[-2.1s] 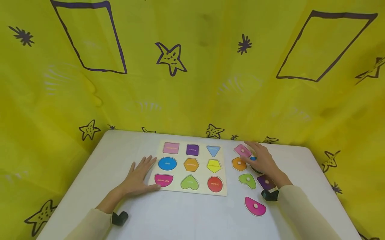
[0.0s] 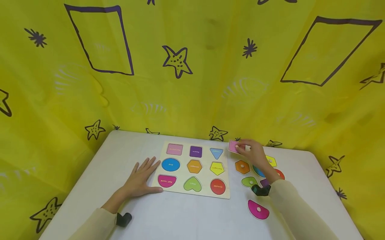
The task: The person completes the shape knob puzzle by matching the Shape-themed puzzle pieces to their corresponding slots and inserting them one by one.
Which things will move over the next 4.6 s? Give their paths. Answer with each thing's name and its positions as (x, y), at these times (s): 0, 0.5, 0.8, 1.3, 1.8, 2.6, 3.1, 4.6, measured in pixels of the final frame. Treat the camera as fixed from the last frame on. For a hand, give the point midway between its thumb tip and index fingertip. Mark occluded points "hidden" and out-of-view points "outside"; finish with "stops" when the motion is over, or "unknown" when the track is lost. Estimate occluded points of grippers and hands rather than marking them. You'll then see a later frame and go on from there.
pink rectangle puzzle piece: (236, 147) (211, 143) (196, 144) (180, 148) (175, 150) stops
right hand: (240, 147) (214, 144) (199, 145) (182, 148) (177, 150) (176, 149) (181, 146) (268, 167)

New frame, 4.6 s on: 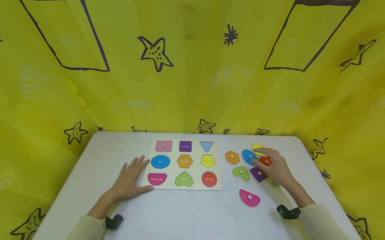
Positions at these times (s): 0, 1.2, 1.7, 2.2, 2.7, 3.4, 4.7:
purple square puzzle piece: (259, 173) (259, 174) (259, 174) (258, 167) (243, 153) (209, 141) (186, 146)
right hand: (257, 156) (263, 174) (263, 175) (262, 168) (247, 153) (213, 142) (188, 147)

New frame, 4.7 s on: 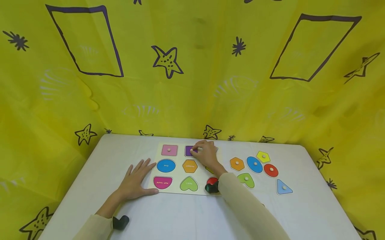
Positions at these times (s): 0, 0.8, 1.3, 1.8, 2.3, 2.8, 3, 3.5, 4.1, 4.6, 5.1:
right hand: (194, 151) (193, 151) (193, 152) (201, 149) (220, 146) (240, 149) (251, 151) (274, 167) (285, 184) stops

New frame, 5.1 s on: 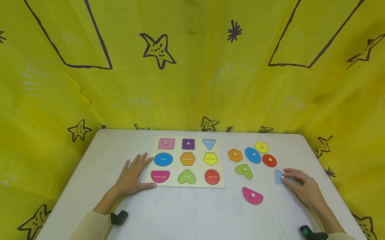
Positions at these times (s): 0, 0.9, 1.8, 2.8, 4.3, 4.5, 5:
light blue triangle puzzle piece: (282, 177) (282, 174) (249, 141) (216, 139) (209, 144) stops
right hand: (285, 177) (286, 173) (254, 141) (220, 139) (212, 144) stops

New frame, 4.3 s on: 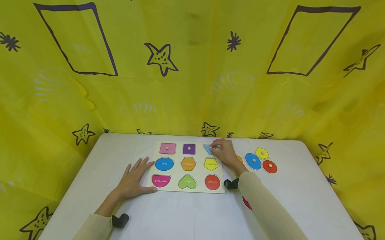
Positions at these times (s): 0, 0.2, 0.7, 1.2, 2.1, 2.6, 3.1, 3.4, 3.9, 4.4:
right hand: (213, 148) (213, 148) (213, 148) (220, 145) (253, 153) (257, 160) stops

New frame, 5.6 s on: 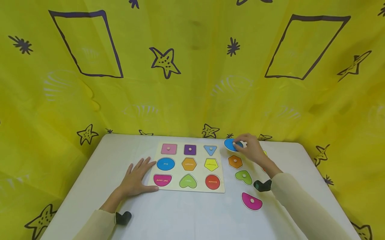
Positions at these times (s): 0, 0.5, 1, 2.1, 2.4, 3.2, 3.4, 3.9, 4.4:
blue oval puzzle piece: (233, 145) (214, 143) (196, 145) (167, 161) stops
right hand: (237, 144) (218, 143) (199, 146) (170, 160) (168, 162) (168, 163) (168, 163) (168, 163) (172, 160)

